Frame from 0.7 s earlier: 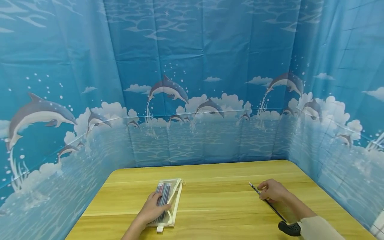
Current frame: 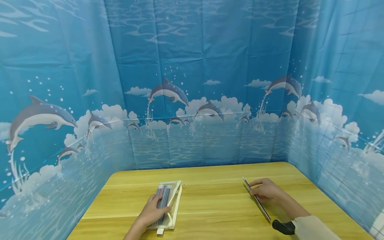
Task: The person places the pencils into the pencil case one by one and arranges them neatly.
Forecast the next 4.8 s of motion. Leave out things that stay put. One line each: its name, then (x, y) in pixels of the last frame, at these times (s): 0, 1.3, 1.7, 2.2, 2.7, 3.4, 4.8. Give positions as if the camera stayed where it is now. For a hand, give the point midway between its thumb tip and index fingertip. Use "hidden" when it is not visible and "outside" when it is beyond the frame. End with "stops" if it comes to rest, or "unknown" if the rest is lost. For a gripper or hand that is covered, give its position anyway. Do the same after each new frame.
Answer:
black pencil: (257, 201) (209, 205) (200, 208) (188, 210) (180, 207) (176, 210) hidden
right hand: (255, 189) (212, 194) (201, 196) (189, 199) (183, 196) (180, 195) unknown

